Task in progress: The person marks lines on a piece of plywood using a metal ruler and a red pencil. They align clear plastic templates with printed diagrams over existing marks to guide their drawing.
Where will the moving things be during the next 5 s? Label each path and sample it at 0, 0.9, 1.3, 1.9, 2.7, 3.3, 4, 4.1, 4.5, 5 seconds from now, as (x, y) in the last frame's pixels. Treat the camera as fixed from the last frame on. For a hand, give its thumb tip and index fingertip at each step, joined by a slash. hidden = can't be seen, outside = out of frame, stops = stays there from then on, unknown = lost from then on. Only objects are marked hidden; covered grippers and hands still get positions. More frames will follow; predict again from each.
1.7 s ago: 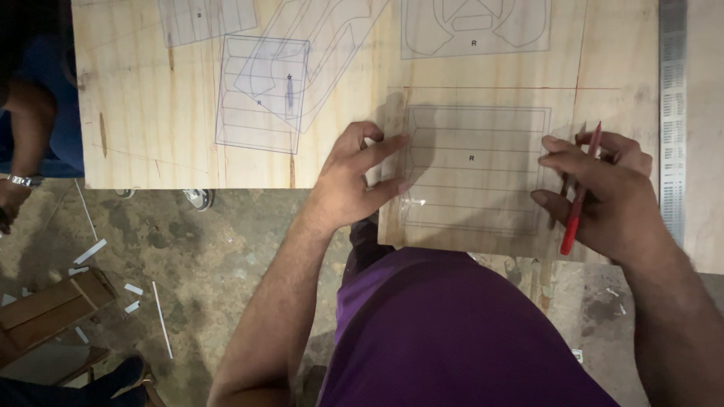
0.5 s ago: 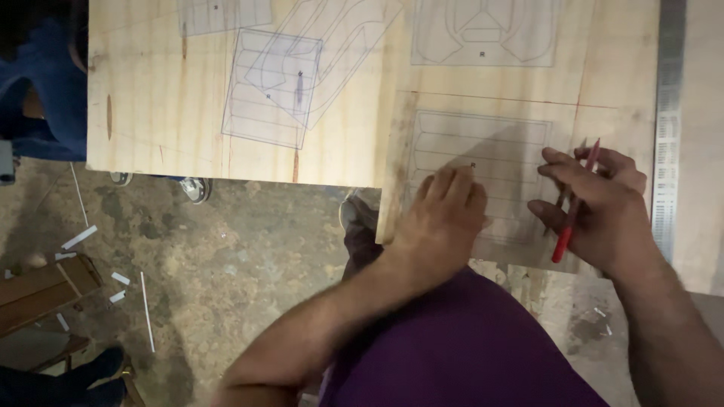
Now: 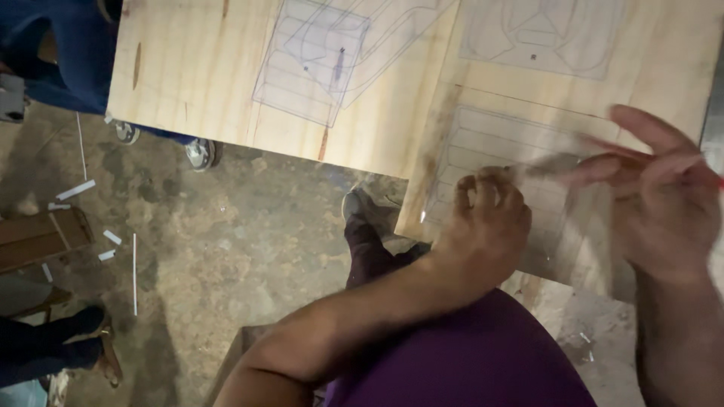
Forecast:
red pen: (645, 158) (457, 133) (456, 158) (453, 155) (519, 52) (529, 69) (665, 130) (682, 143) (676, 159) (668, 162)
left hand: (510, 225)/(501, 198) (510, 235)/(508, 192) (513, 241)/(510, 202) (511, 240)/(507, 198) (507, 229)/(505, 199) (510, 227)/(509, 196) (496, 232)/(507, 190) (494, 232)/(510, 187) (504, 220)/(540, 170) (502, 224)/(541, 175)
right hand: (610, 161)/(593, 136) (434, 176)/(430, 171) (435, 195)/(425, 188) (433, 192)/(425, 185) (471, 90)/(470, 87) (478, 89)/(472, 82) (603, 130)/(597, 119) (622, 138)/(617, 128) (624, 147)/(620, 136) (623, 149)/(616, 140)

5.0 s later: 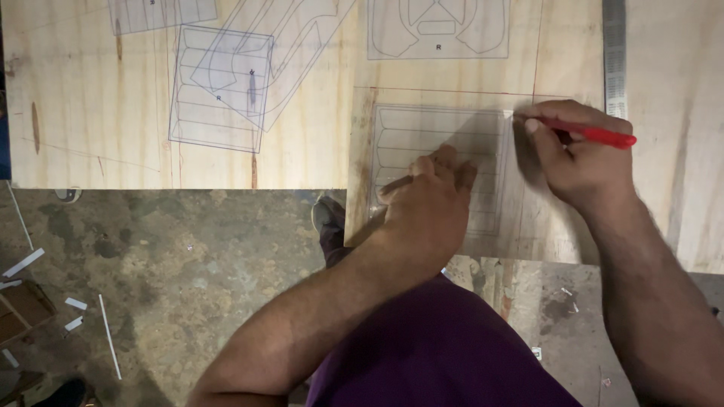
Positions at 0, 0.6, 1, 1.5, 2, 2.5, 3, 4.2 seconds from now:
red pen: (575, 129) (556, 249) (591, 254) (565, 271) (518, 282) (469, 259) (404, 250) (603, 278)
left hand: (441, 219)/(466, 163) (444, 220)/(459, 163) (450, 204)/(465, 166) (442, 201)/(463, 173) (423, 218)/(466, 171) (419, 188)/(464, 171) (439, 183)/(460, 168) (402, 213)/(468, 176)
right hand: (533, 124)/(526, 116) (519, 235)/(516, 221) (536, 244)/(534, 228) (520, 251)/(518, 237) (473, 269)/(469, 253) (427, 255)/(419, 241) (369, 249)/(363, 231) (539, 257)/(536, 250)

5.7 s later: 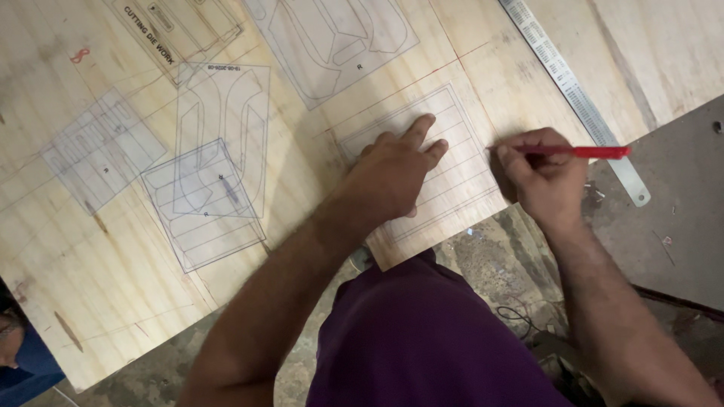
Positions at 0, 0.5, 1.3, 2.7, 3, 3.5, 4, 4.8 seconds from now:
red pen: (559, 150) (546, 212) (545, 203) (488, 222) (486, 218) (489, 219) (570, 177) (542, 82)
left hand: (404, 209)/(443, 142) (404, 210)/(443, 144) (407, 210)/(443, 142) (405, 180)/(437, 139) (405, 181)/(437, 139) (406, 185)/(440, 137) (407, 196)/(443, 143) (433, 197)/(453, 140)
right hand: (507, 147)/(508, 144) (488, 214)/(491, 211) (491, 210)/(492, 207) (437, 230)/(437, 223) (439, 228)/(436, 222) (442, 233)/(439, 225) (501, 181)/(506, 173) (485, 86)/(490, 81)

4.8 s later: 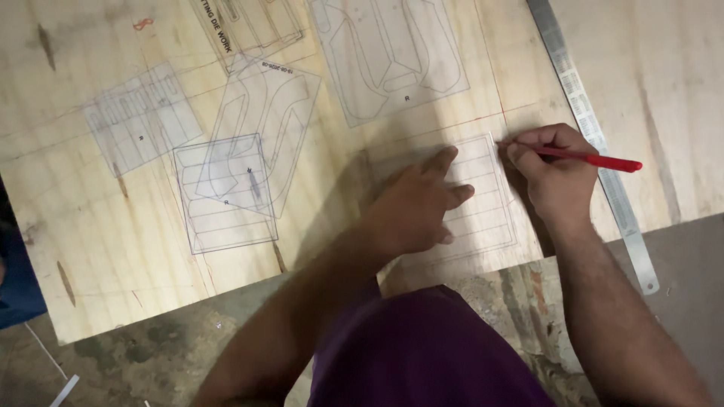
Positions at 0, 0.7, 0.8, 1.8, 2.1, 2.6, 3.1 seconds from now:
red pen: (570, 156) (564, 148) (563, 148) (567, 146) (563, 144) (565, 145) (600, 139)
left hand: (441, 239)/(472, 189) (448, 239)/(475, 178) (447, 238)/(475, 179) (455, 240)/(477, 178) stops
right hand: (514, 146)/(520, 142) (509, 137)/(516, 137) (509, 136)/(515, 137) (515, 136)/(522, 138) (512, 135)/(519, 137) (513, 134)/(519, 137) (535, 130)/(552, 115)

